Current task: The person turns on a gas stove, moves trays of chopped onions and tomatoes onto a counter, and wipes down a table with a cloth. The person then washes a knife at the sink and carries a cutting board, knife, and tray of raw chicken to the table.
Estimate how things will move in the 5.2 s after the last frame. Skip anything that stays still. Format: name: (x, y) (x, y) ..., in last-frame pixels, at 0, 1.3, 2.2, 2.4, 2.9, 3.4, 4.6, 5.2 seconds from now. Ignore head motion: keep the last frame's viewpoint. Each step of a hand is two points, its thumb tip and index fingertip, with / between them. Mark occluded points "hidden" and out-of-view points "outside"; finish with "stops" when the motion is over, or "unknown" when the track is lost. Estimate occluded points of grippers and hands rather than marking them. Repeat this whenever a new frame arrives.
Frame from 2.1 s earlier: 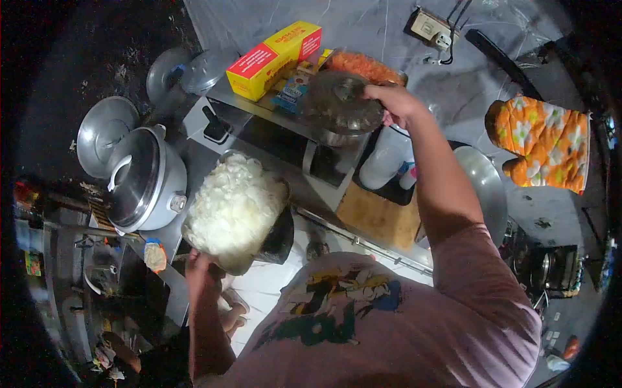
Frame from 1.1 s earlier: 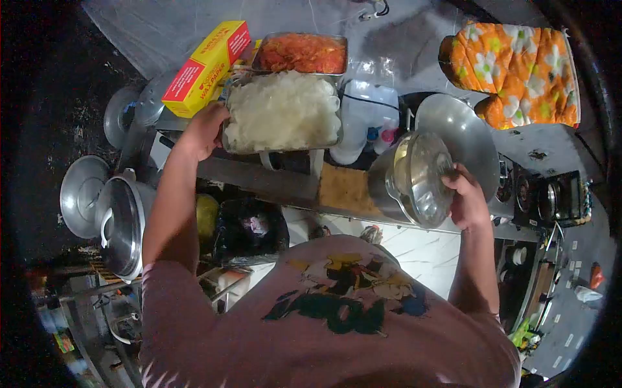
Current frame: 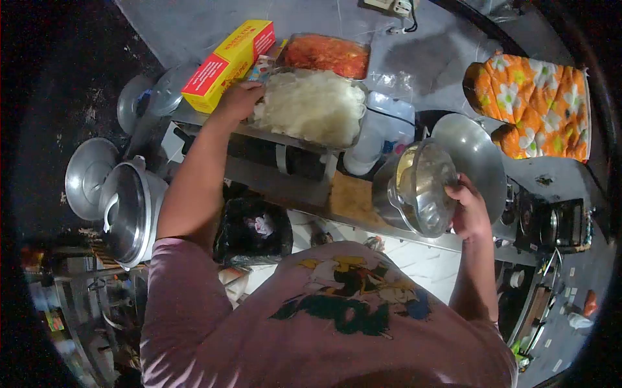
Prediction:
metal tray of sliced onions: (309, 107) (333, 98) (333, 98) hidden hidden hidden hidden hidden
small steel pot with lid: (418, 187) (203, 47) hidden hidden hidden hidden hidden hidden
left hand: (264, 84)/(264, 88) (265, 283)/(265, 280) (351, 247)/(348, 244) (401, 264)/(397, 262) (468, 274)/(464, 272) (493, 272)/(491, 271) (472, 376)/(476, 374) (472, 377)/(472, 376)
right hand: (450, 184)/(446, 172) (236, 76)/(235, 63) (428, 307)/(427, 305) (456, 314)/(454, 313) (469, 341)/(464, 342) (481, 363)/(478, 360) (466, 379)/(468, 380) (464, 385)/(465, 383)

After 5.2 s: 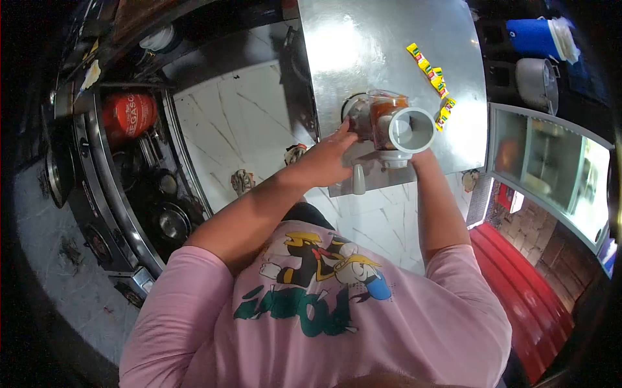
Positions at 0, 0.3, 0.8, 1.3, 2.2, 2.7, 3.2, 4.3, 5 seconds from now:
hand-crank food grinder: (389, 124) (390, 124) (387, 122) (386, 126) (387, 126) (438, 156) (450, 156) (360, 385) outside
small grey grinder locking key: hidden hidden (309, 140) (300, 140) (300, 123) (304, 116) hidden hidden hidden
left hand: (348, 165)/(352, 135) (342, 162)/(347, 146) (311, 147)/(313, 136) (305, 146)/(307, 137) (301, 129)/(308, 122) (307, 126)/(313, 121) (372, 74)/(376, 91) (371, 369)/(362, 374) (355, 381)/(348, 379)
right hand: (387, 131)/(384, 114) (393, 138)/(390, 114) (377, 130)/(381, 111) (373, 126)/(376, 109) (371, 130)/(380, 113) (389, 140)/(429, 126) (423, 138)/(455, 130) (362, 379)/(367, 381) outside

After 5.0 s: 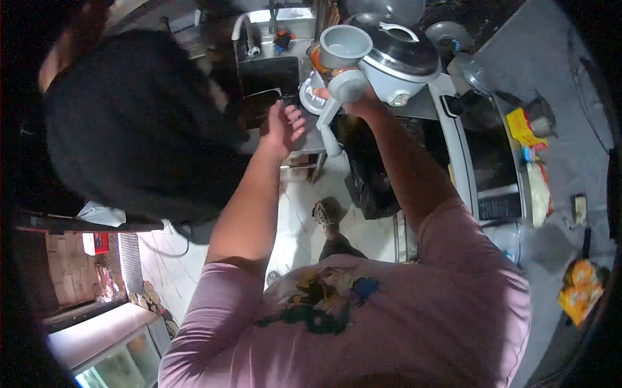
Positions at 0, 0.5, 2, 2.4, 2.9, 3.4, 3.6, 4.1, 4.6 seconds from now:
hand-crank food grinder: (336, 68) (347, 84) hidden hidden hidden hidden hidden hidden hidden
left hand: (276, 101)/(295, 104) (315, 101)/(314, 89) (321, 350)/(323, 348) (384, 358)/(387, 354) (397, 378)/(398, 374) outside outside outside outside
right hand: (320, 93)/(325, 78) (335, 93)/(333, 80) (331, 228)/(334, 225) (269, 267)/(272, 264) (309, 348)/(308, 340) outside outside outside outside

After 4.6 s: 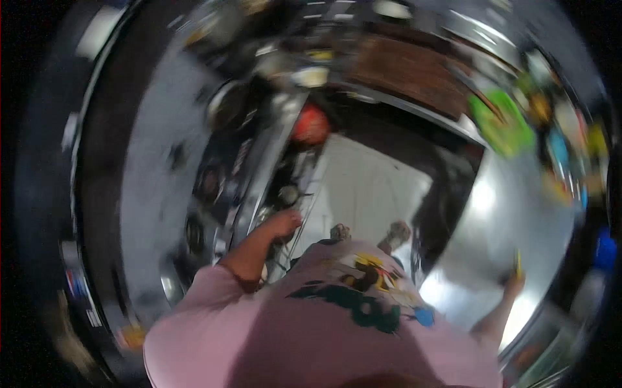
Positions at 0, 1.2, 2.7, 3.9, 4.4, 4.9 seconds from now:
strip of yellow seasoning packets: (518, 264) (201, 321) hidden hidden hidden hidden
left hand: (301, 222)/(296, 223) (185, 326)/(187, 319) (172, 358)/(173, 354) (151, 342)/(147, 330) (238, 276)/(240, 270) (294, 89)/(306, 94)
right hand: (511, 265)/(515, 265) (205, 319)/(193, 314) (261, 333)/(268, 331) (321, 324)/(328, 322) (369, 316)/(374, 314) (346, 274)/(355, 275)

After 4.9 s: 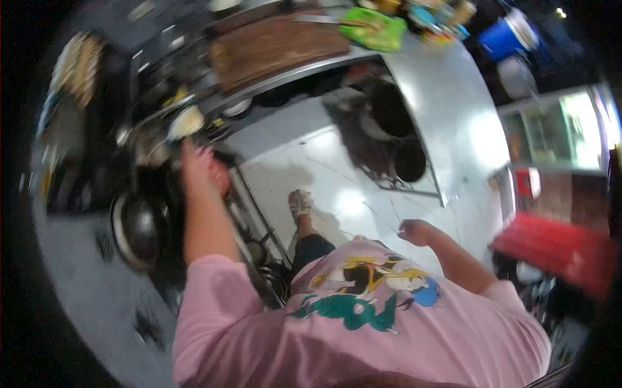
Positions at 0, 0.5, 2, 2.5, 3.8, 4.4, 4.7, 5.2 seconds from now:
round blue-edged cleaning cloth: (186, 123) (299, 144) (449, 190) (449, 190) (444, 171) (417, 81) (443, 162) (402, 74)
left hand: (187, 141)/(197, 140) (283, 151)/(289, 144) (316, 152)/(317, 149) (359, 109)/(357, 108) (340, 90)/(335, 90) (333, 91)/(327, 93) (371, 73)/(367, 73) (378, 90)/(377, 91)
right hand: (398, 235)/(400, 229) (360, 181)/(352, 185) (465, 304)/(464, 305) (441, 247)/(437, 247) (445, 163)/(456, 156) (417, 78)/(423, 69) (445, 151)/(454, 145) (406, 73)/(405, 61)

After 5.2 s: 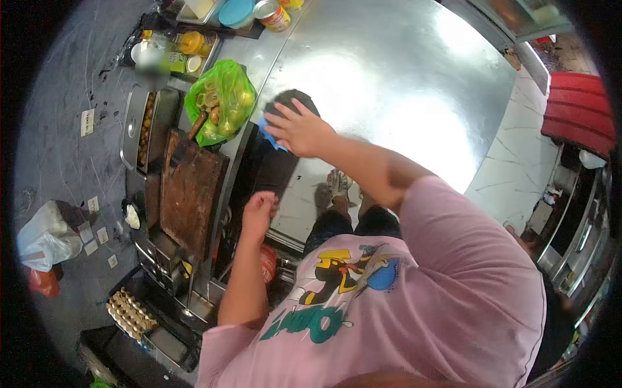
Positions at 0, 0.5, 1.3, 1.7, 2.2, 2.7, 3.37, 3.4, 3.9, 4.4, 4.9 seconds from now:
round blue-edged cleaning cloth: (289, 118) (322, 35) outside (333, 132) (395, 2) (340, 101) (432, 18) (437, 20) (379, 172) (442, 37) (412, 124)
left hand: (272, 195)/(274, 193) (263, 175)/(267, 174) (285, 90)/(279, 81) (285, 90)/(280, 80) (296, 92)/(290, 73) (301, 94)/(295, 72) stops
right hand: (279, 142)/(267, 125) (304, 43)/(302, 30) outside (326, 144)/(314, 123) (386, 2)/outside (320, 107)/(326, 81) (423, 11)/(433, 1) (430, 9)/outside (377, 182)/(373, 161) (440, 35)/(441, 21) (408, 123)/(416, 103)

